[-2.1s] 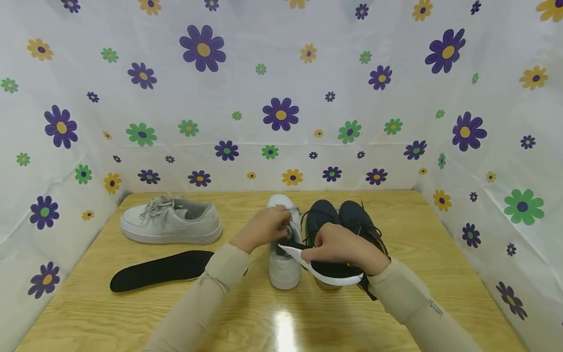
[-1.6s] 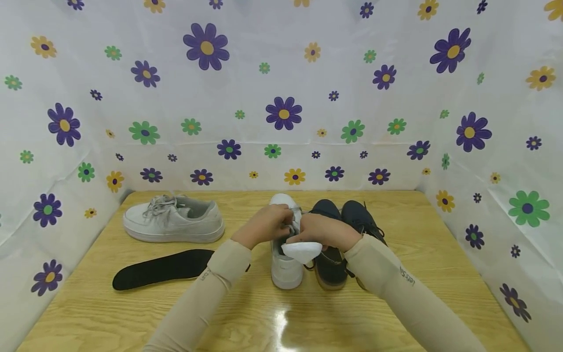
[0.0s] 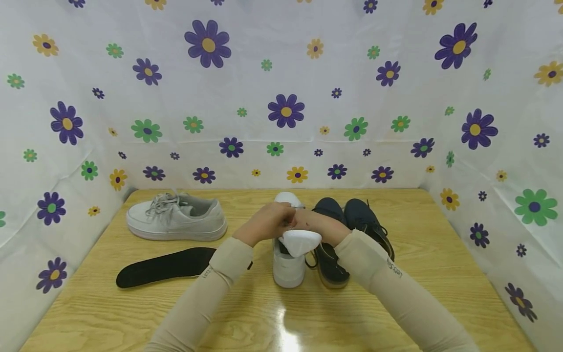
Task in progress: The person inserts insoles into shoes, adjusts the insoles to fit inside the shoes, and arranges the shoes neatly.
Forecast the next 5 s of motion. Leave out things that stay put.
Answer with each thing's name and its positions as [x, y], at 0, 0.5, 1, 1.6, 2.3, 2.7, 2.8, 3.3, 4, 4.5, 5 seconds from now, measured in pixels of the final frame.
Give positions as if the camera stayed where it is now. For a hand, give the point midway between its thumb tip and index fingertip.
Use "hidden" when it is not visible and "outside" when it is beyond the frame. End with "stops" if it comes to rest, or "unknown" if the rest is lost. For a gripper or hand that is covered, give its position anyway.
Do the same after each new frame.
black insole with white underside: [291, 237] [295, 234] [289, 241] [285, 256] [287, 264] [285, 257] [284, 255] [283, 249] hidden hidden [281, 247]

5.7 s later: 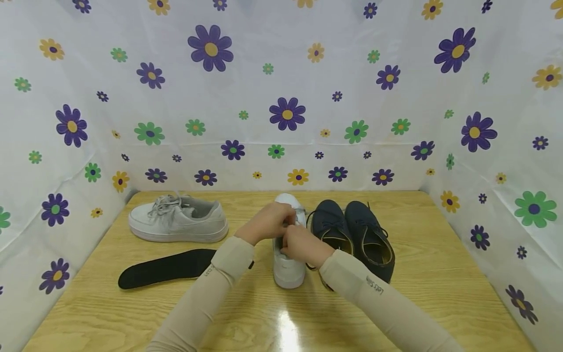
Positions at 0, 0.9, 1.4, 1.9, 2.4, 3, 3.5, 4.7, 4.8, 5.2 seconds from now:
white sneaker: [179, 220] [179, 220] [179, 220] [179, 220] [179, 220] [179, 220] [177, 219] [188, 216] [190, 216] [200, 214]
left hand: [282, 225] [282, 223] [282, 224] [282, 223] [282, 225] [244, 203] [210, 207] [217, 209] [218, 209] [223, 214]

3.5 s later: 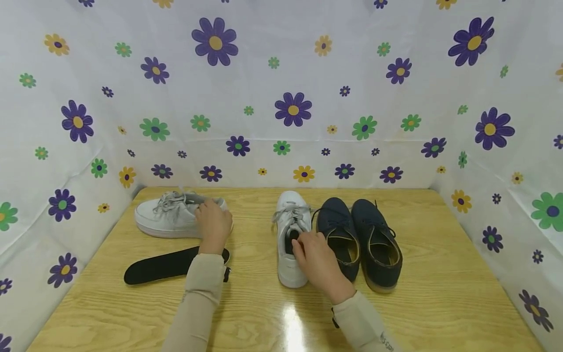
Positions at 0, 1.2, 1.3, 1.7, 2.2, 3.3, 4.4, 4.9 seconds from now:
white sneaker: [181, 216] [192, 213] [194, 214] [204, 212] [228, 212] [254, 228] [256, 237] [256, 238]
left hand: [215, 204] [221, 206] [223, 207] [227, 212] [238, 224] [246, 250] [245, 261] [246, 260]

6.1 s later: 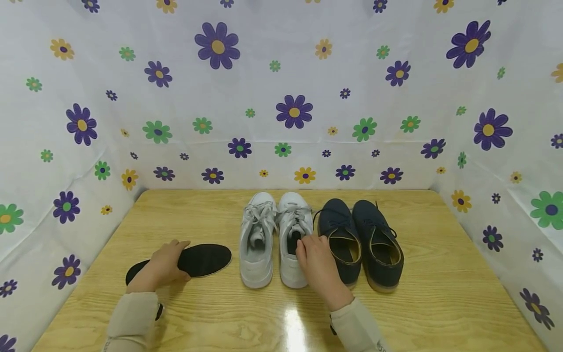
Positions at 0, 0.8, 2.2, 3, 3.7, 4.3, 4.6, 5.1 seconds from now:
black insole with white underside: [182, 262] [189, 244] [247, 198] [279, 205] [282, 228] [284, 233] [281, 238] [277, 237]
left hand: [188, 255] [190, 236] [234, 199] [234, 197] [259, 224] [266, 232] [271, 234] [271, 234]
right hand: [290, 244] [290, 243] [293, 219] [308, 213] [308, 223] [297, 219] [275, 234] [273, 239]

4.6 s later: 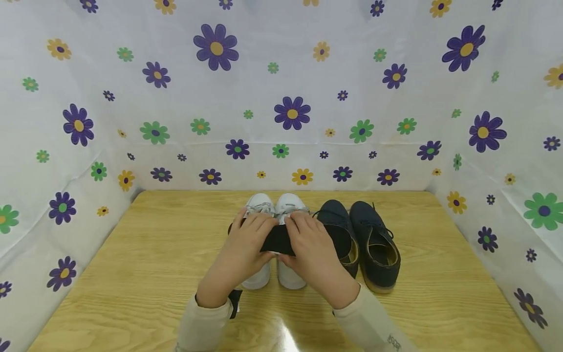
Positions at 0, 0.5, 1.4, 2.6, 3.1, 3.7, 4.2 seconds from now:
black insole with white underside: [279, 239] [276, 238] [288, 252] [266, 246] [259, 246] [255, 249] [254, 257]
left hand: [269, 235] [269, 235] [248, 233] [249, 223] stops
right hand: [273, 234] [271, 240] [273, 237] [254, 237] [241, 237] [241, 236] [240, 241]

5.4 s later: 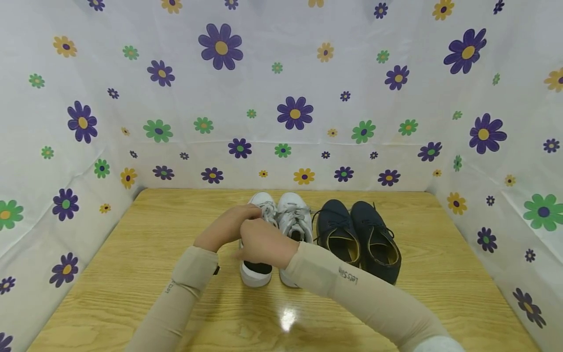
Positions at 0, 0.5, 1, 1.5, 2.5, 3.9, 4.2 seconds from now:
black insole with white underside: [257, 267] [257, 252] hidden hidden [244, 245] stops
right hand: [236, 249] [238, 239] [236, 246] [241, 242] [243, 247] [245, 244] [247, 244]

